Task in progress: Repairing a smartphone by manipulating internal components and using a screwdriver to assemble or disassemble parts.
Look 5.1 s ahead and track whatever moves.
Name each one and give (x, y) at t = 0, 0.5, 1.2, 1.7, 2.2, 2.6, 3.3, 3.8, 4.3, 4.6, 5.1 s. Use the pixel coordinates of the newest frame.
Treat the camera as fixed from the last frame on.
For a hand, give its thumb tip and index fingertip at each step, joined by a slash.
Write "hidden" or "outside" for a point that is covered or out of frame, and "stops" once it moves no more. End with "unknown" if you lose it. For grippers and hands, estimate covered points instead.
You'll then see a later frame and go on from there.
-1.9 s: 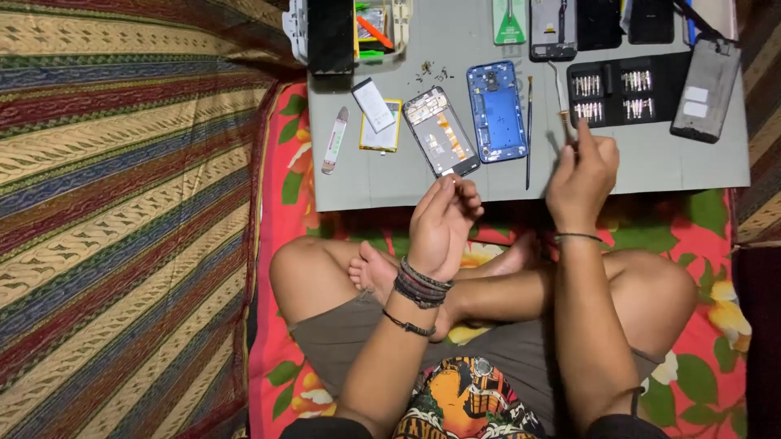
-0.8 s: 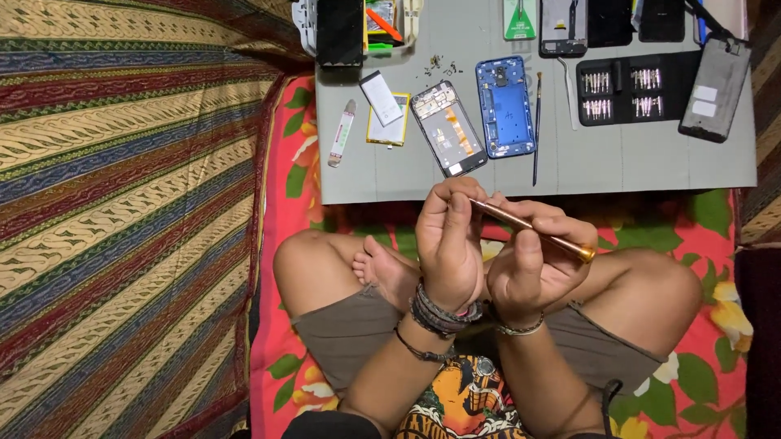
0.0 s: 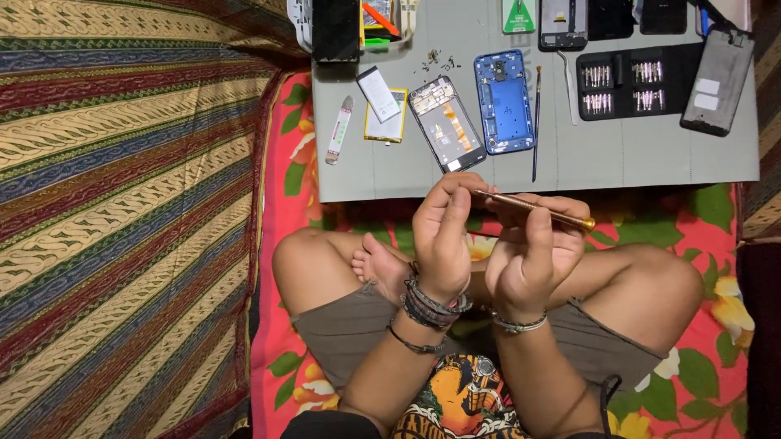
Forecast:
copper precision screwdriver with gold cap: (537, 210) (539, 200) (478, 174) (469, 175) (468, 174) (467, 175) (452, 156) stops
left hand: (461, 186)/(484, 192) (450, 179)/(472, 174) (446, 183)/(436, 165) (444, 182)/(434, 166) (445, 181)/(435, 166) (445, 180)/(436, 166) (442, 172)/(443, 169) stops
right hand: (545, 208)/(548, 209) (544, 194)/(549, 195) (464, 169)/(471, 167) (458, 173)/(464, 169) (458, 172)/(463, 170) (453, 172)/(458, 169) (443, 162)/(454, 162) (438, 160)/(447, 158) (445, 164)/(441, 162) (441, 159)/(454, 160) (442, 166)/(441, 148)

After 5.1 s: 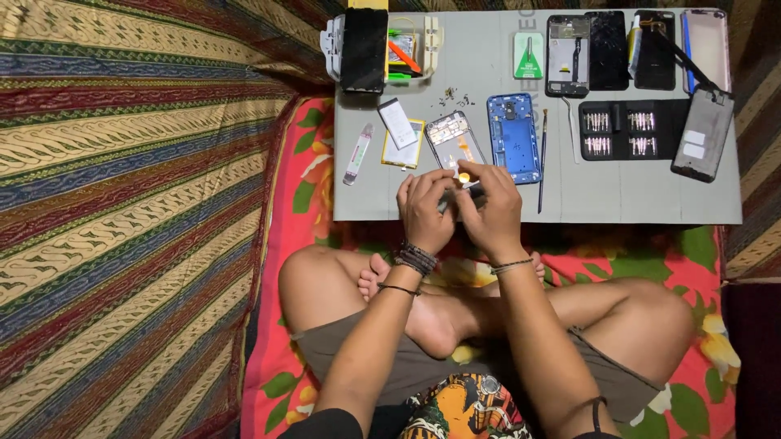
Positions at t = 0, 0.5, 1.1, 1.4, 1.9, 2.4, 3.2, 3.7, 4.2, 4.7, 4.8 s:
copper precision screwdriver with gold cap: (464, 178) (467, 180) (462, 176) (463, 178) (471, 179) (468, 177) (469, 178) (470, 177) (472, 179) (469, 177) (479, 184)
right hand: (458, 186)/(458, 170) (458, 184)/(457, 178) (461, 181)/(464, 177) (463, 187)/(461, 180) (465, 185)/(464, 182) (466, 186)/(465, 181) (468, 188)/(464, 184) (467, 186)/(464, 183) (467, 188)/(465, 185) (465, 187)/(464, 185) (475, 182)/(474, 178)

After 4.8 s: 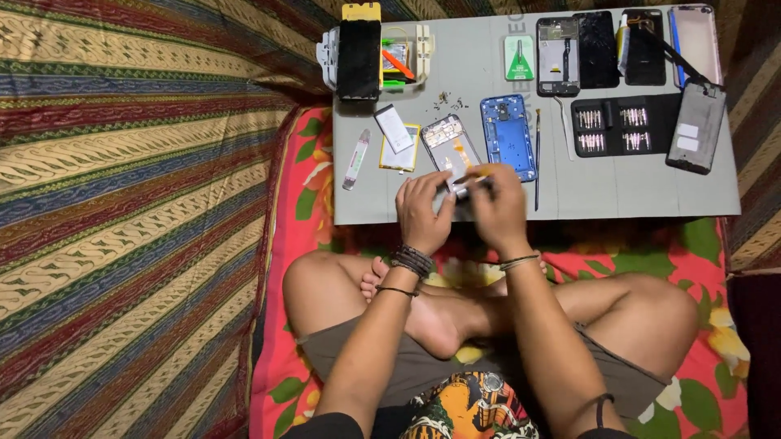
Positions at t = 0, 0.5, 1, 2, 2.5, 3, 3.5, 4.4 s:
copper precision screwdriver with gold cap: (471, 183) (596, 176) (562, 161) (556, 160) stops
thin dark blue brush: (537, 160) (537, 160) (537, 160) (537, 160) (537, 160) (537, 160) (539, 148) (560, 158)
opened phone chassis with orange flex cable: (453, 155) (452, 153) (455, 151) (466, 143) stops
left hand: (452, 194)/(452, 175) (459, 200)/(453, 187) (447, 194)/(450, 182) (452, 200)/(446, 173) (451, 201)/(446, 177) (451, 201)/(446, 179) (478, 180)/(477, 166) (495, 167)/(500, 158)
right hand: (469, 181)/(468, 177) (609, 171)/(609, 164) (550, 167)/(564, 163) (527, 196)/(534, 186) (549, 184)/(559, 173) (554, 178)/(564, 162) (538, 191)/(544, 174) (554, 193)/(550, 177)

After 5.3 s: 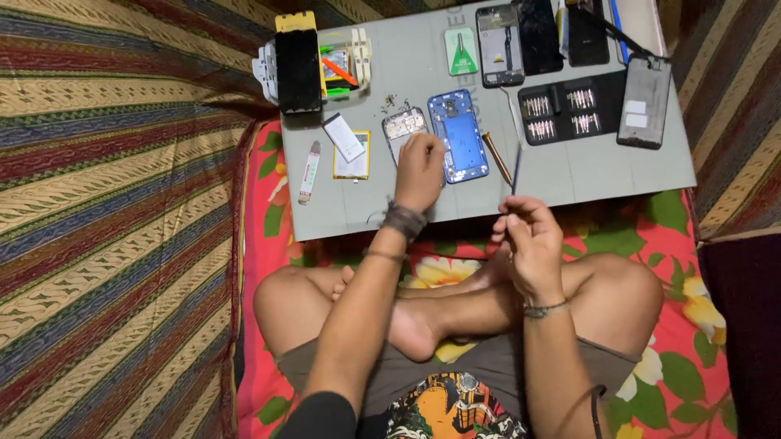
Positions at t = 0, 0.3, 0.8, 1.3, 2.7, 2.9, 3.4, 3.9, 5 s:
thin dark blue brush: (515, 178) (490, 193) (493, 242) (510, 256) (514, 227) (512, 249) (515, 236) (503, 245) (520, 242)
left hand: (440, 143)/(442, 154) (411, 162)/(416, 173) (414, 182)/(424, 184) (409, 188)/(420, 192) (425, 188)/(431, 192) (415, 188)/(427, 183) (414, 190)/(422, 182) (420, 195)/(424, 183) (417, 198)/(422, 193)
right hand: (511, 216)/(509, 199) (478, 246)/(491, 199) (519, 269)/(505, 256) (536, 287)/(528, 277) (545, 257)/(536, 248) (537, 265)/(524, 256) (551, 265)/(538, 256) (537, 272)/(524, 265) (562, 266)/(548, 257)

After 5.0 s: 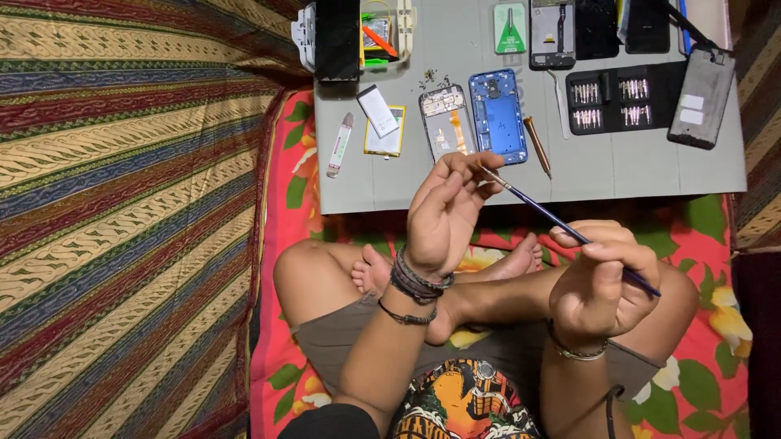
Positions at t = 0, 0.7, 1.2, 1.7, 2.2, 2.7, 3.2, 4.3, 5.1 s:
thin dark blue brush: (570, 232) (576, 243) (576, 240) (579, 236) (569, 240) (559, 244) (559, 237) (562, 125) (536, 118)
left hand: (458, 179)/(465, 174) (473, 193)/(474, 185) (465, 190)/(471, 187) (461, 181)/(470, 175) (457, 182)/(471, 171) (456, 172)/(475, 164) (454, 170)/(461, 171) (422, 149)/(428, 154) (411, 149)/(418, 151)
right hand: (608, 261)/(593, 251) (620, 274)/(604, 266) (624, 268)/(606, 258) (612, 257)/(599, 248) (608, 269)/(594, 263) (578, 264)/(561, 255) (594, 272)/(570, 264) (552, 173)/(556, 153) (537, 153)/(542, 152)

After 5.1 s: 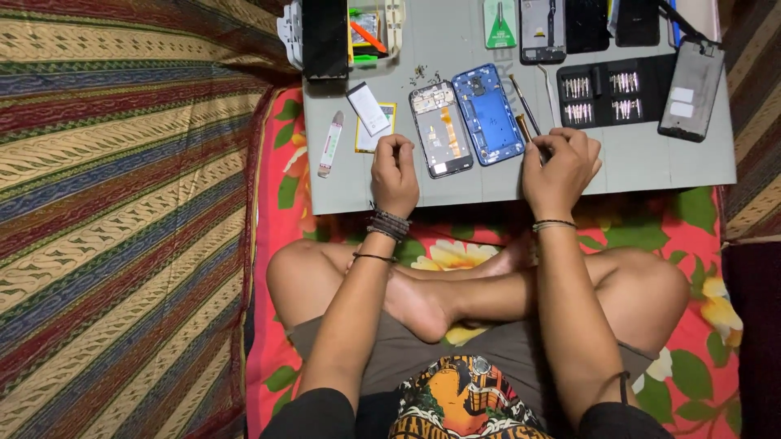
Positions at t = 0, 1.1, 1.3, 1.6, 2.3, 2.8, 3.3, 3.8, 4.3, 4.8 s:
copper precision screwdriver with gold cap: (525, 130) (562, 120) (558, 163) (554, 195) (527, 214) (524, 212) (517, 202) (522, 194) (518, 199) (499, 196)
left hand: (402, 146)/(409, 147) (420, 152)/(427, 150) (440, 157)/(450, 158) (456, 174)/(469, 179) (462, 184)/(477, 194) (460, 182)/(476, 184) (462, 185)/(473, 186) (466, 185)/(480, 182) (467, 185)/(482, 186) (458, 184)/(466, 175)
right hand: (529, 147)/(534, 146) (549, 148)/(552, 126) (542, 164)/(545, 158) (528, 194)/(540, 190) (520, 203)/(535, 205) (521, 191)/(531, 195) (532, 186)/(537, 190) (540, 179)/(537, 178) (540, 185)/(538, 184) (527, 183)/(530, 185)

